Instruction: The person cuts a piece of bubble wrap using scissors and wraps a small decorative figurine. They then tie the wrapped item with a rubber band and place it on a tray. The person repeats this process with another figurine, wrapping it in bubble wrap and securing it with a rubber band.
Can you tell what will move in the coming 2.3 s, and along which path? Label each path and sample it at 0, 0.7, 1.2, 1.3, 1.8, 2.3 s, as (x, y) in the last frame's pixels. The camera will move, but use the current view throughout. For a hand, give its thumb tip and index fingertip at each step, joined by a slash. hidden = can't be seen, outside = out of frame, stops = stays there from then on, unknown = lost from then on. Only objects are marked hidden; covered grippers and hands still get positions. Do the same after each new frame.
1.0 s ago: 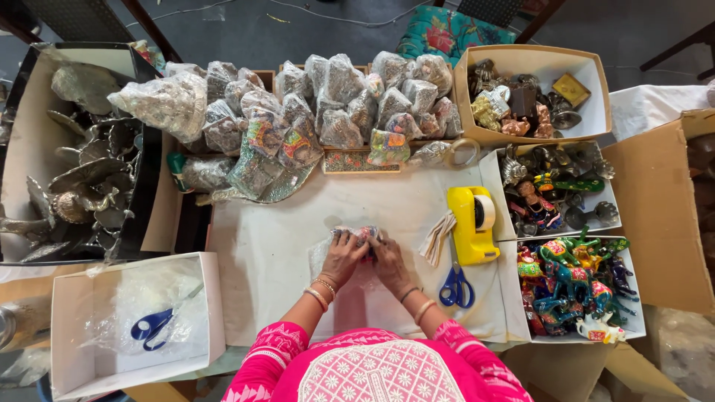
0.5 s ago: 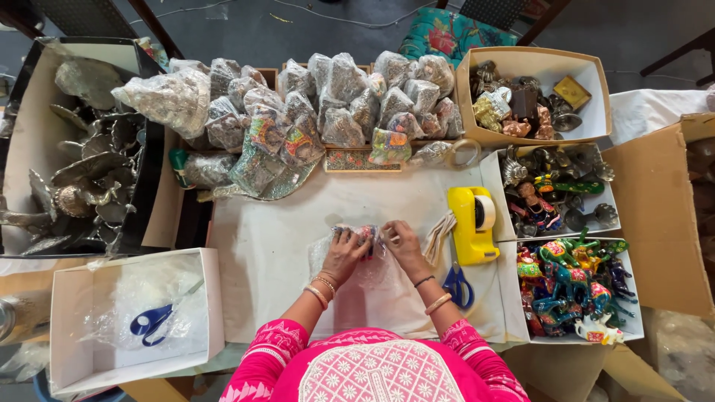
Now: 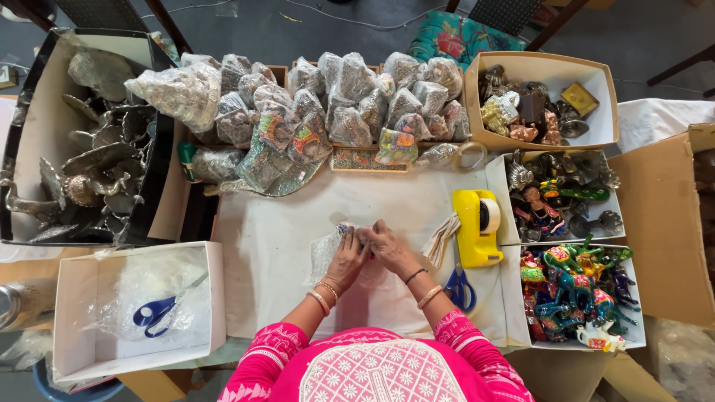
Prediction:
left hand: (360, 253)/(368, 234) (332, 250)/(326, 244) (355, 252)/(358, 248) (360, 250)/(362, 245) (371, 272)/(371, 250) (344, 253)/(347, 240)
right hand: (374, 243)/(362, 229) (362, 251)/(353, 233) (362, 250)/(353, 234) (367, 249)/(354, 234) (361, 242)/(355, 234) (361, 244)/(358, 235)

